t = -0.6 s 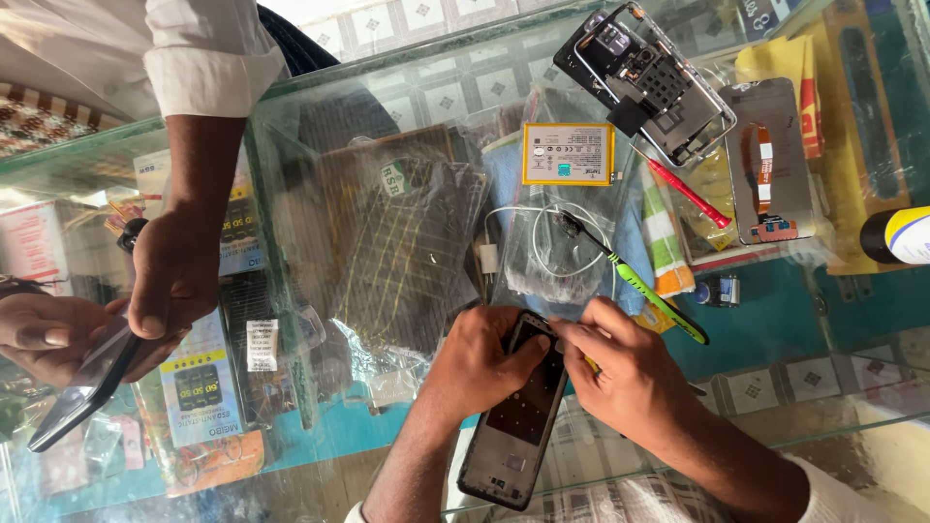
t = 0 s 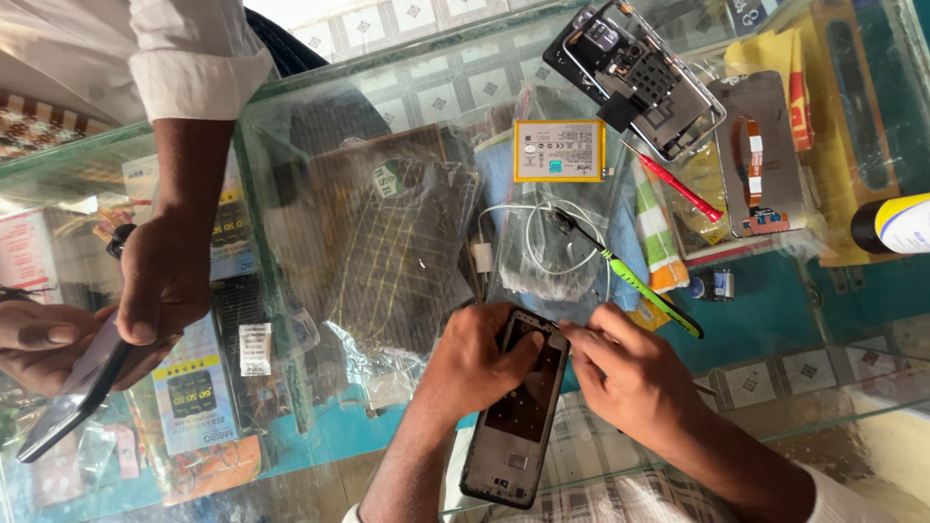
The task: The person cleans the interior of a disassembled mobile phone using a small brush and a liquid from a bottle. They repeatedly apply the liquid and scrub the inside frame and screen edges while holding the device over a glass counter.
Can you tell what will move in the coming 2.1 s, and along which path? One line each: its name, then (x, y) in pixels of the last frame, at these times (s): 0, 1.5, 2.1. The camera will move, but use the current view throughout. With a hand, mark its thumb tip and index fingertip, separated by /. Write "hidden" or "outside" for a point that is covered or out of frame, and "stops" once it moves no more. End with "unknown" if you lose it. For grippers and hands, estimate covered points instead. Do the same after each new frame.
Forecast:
disassembled phone frame with black center: (516, 408) (516, 403) (527, 382)
small thin metal tool: (558, 325) (589, 333) (606, 306)
left hand: (534, 339)/(521, 345) (532, 334)/(528, 341) (520, 324)/(528, 318)
right hand: (578, 353)/(566, 326) (602, 354)/(594, 328) (619, 313)/(620, 291)

